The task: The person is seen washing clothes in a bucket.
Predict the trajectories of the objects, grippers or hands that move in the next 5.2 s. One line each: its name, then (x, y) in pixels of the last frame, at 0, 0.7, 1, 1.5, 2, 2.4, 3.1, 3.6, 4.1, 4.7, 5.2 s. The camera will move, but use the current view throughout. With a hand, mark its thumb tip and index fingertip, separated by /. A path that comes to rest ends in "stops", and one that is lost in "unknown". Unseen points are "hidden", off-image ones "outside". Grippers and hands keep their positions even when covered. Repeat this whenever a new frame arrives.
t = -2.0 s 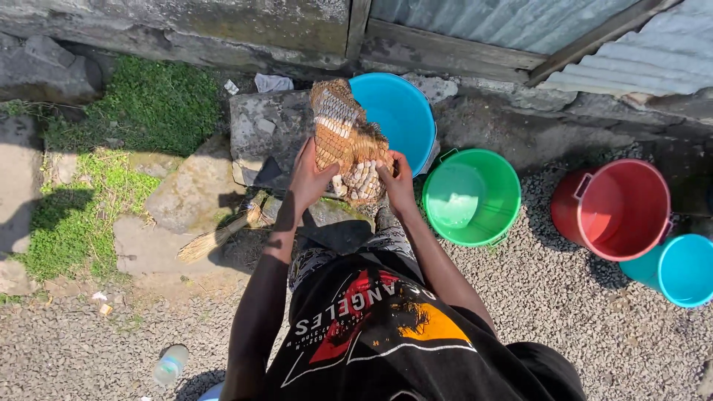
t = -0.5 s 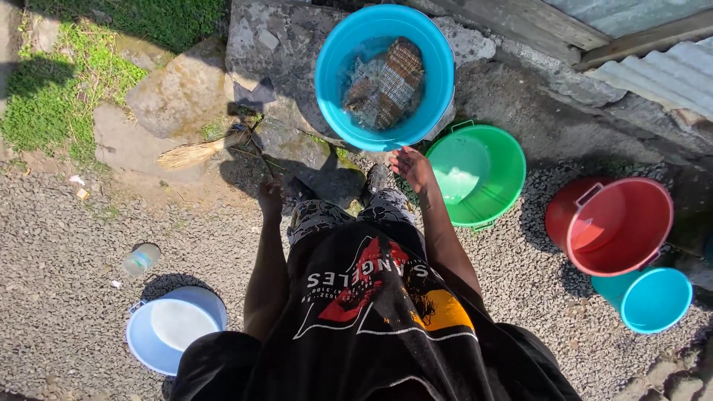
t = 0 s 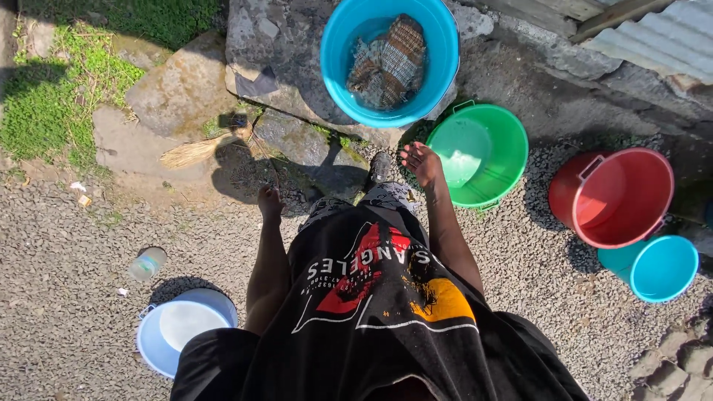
left hand: (277, 185)/(270, 180) (250, 219)/(247, 212) (247, 221)/(246, 216) (254, 213)/(253, 207) (253, 215)/(253, 208) (256, 212)/(255, 206) (263, 205)/(263, 200) (265, 191)/(263, 186) (258, 211)/(256, 205) (302, 293)/(297, 293) (437, 329)/(437, 327)
right hand: (419, 146)/(413, 143) (401, 193)/(395, 190) (393, 192)/(388, 189) (389, 198)/(383, 195) (388, 198)/(383, 194) (389, 198)/(383, 193) (395, 189)/(388, 186) (389, 183)/(384, 178) (383, 174)/(377, 173) (354, 156)/(353, 159) (340, 194)/(341, 193)

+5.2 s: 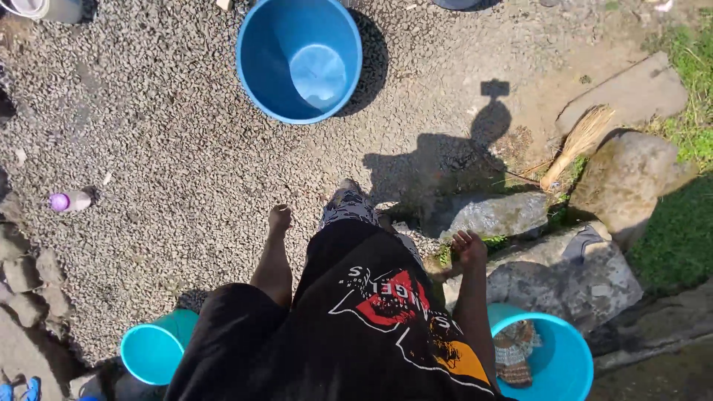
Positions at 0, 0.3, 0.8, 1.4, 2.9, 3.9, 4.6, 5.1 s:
turquoise plastic bucket: (157, 349) (157, 349) (157, 349) hidden (154, 332) (170, 305) (242, 281) (324, 228)
left hand: (293, 200)/(290, 197) (269, 208)/(268, 205) (258, 249)/(257, 247) (322, 292)/(325, 292) (164, 317)/(181, 306) (165, 270)/(178, 261) (192, 266)/(210, 249) (273, 238)/(282, 238)
right hand: (469, 230)/(467, 229) (434, 183)/(431, 180) (336, 139)/(338, 142) (259, 152)/(262, 155) (142, 316)/(146, 310) (139, 283)/(143, 281) (222, 296)/(227, 300) (313, 265)/(325, 275)

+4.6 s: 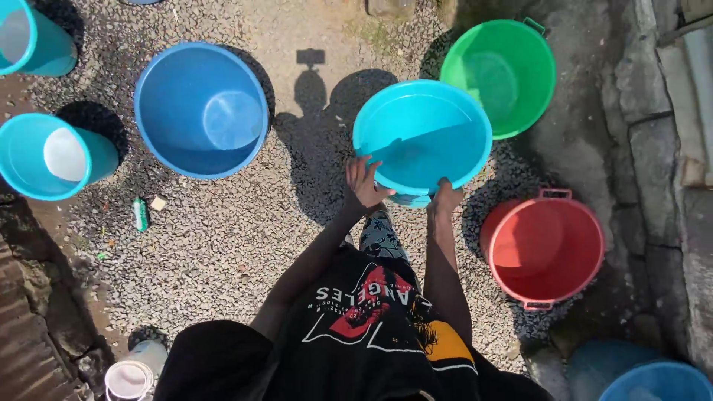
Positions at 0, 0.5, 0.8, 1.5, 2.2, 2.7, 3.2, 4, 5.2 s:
turquoise plastic bucket: (422, 140) (362, 2) outside outside outside outside outside outside outside
left hand: (394, 185)/(374, 157) (369, 76)/(369, 63) (351, 2)/outside outside outside outside outside outside outside
right hand: (440, 175)/(446, 173) (406, 25)/(423, 19) outside outside outside outside outside outside outside

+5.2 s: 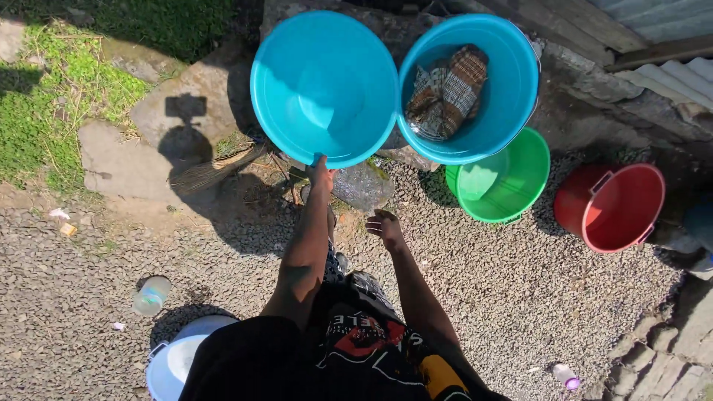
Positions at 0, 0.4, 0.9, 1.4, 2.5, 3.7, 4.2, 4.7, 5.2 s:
turquoise plastic bucket: (468, 89) (468, 89) (468, 89) (468, 89) (486, 87) (454, 98) (451, 87) (448, 85) (438, 81)
turquoise plastic bucket: (324, 90) (317, 80) (318, 69) stops
left hand: (327, 155)/(316, 151) (297, 139)/(275, 133) (296, 167)/(296, 169) (387, 155)/(387, 157) (430, 123)/(428, 133) (375, 129)/(379, 143) (372, 124)/(381, 139) (372, 122)/(382, 137) (367, 125)/(379, 131)
right hand: (380, 212)/(376, 209) (372, 219)/(368, 216) (385, 221)/(381, 218) (503, 146)/(510, 147) (546, 66)/(548, 69) (535, 81)/(541, 77) (526, 64)/(534, 62) (507, 46)/(514, 49) (479, 34)/(490, 32)

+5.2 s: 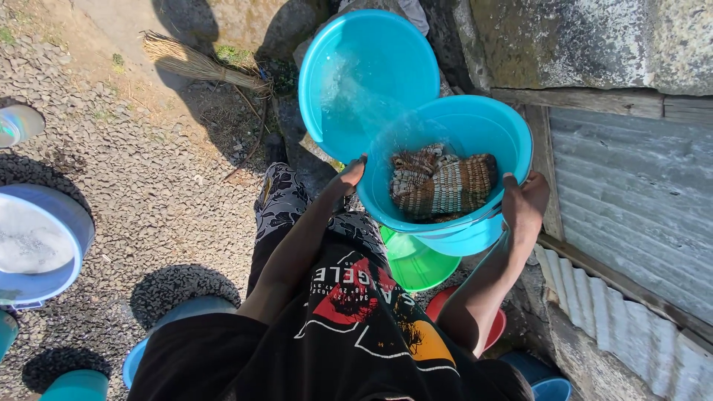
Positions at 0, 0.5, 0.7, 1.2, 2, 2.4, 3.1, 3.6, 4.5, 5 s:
turquoise plastic bucket: (446, 172) (444, 164) (441, 159) (436, 152) (440, 146) (436, 143) (431, 149) (461, 199) (469, 210) (469, 210)
left hand: (364, 153)/(368, 163) (364, 150)/(369, 160) (363, 151)/(367, 160) (361, 153)/(367, 162) (360, 152)/(365, 162) (357, 151)/(364, 160) (352, 150)/(359, 159) (414, 170)/(409, 150) (442, 195)/(442, 177) (439, 185)/(446, 158)
right hand: (509, 174)/(513, 178) (504, 153)/(508, 156) (499, 145)/(509, 146) (487, 130)/(499, 130) (472, 117)/(486, 117) (465, 113)/(473, 118) (475, 146)/(491, 147) (489, 249)/(497, 251) (476, 242)/(492, 247) (442, 193)/(438, 202)

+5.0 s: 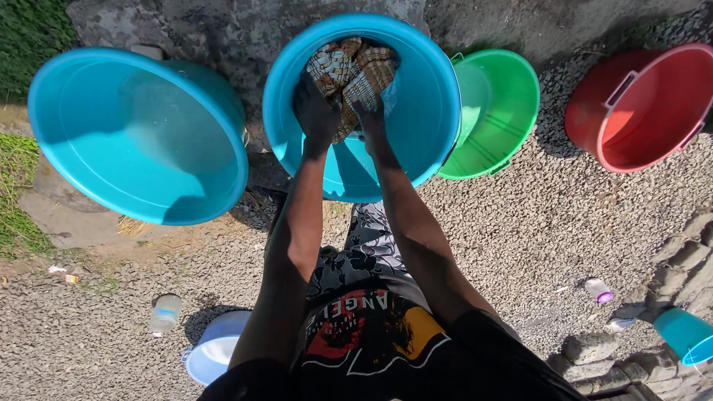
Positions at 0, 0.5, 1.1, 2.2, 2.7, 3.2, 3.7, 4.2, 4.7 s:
brown and white knitted cloth: (348, 82) (355, 101) (397, 187) (310, 212) (124, 193) (158, 129) (192, 159) stops
turquoise plastic bucket: (362, 108) (362, 108) (362, 108) (362, 108) (362, 108) (362, 108) (362, 108) (370, 131) (416, 235)
left hand: (338, 101)/(301, 73) (359, 130)/(344, 102) (388, 245)/(371, 216) (296, 294)/(277, 265) (137, 231)/(110, 211) (167, 189)/(142, 171) (283, 193)/(278, 172) (331, 189)/(318, 167) (356, 265)/(347, 241)
right hand: (354, 100)/(378, 98) (372, 118)/(380, 101) (409, 224)/(430, 198) (327, 260)/(339, 226) (127, 228)/(114, 202) (198, 143)/(186, 124) (352, 194)/(356, 192) (389, 182)/(388, 179) (398, 278)/(396, 275)

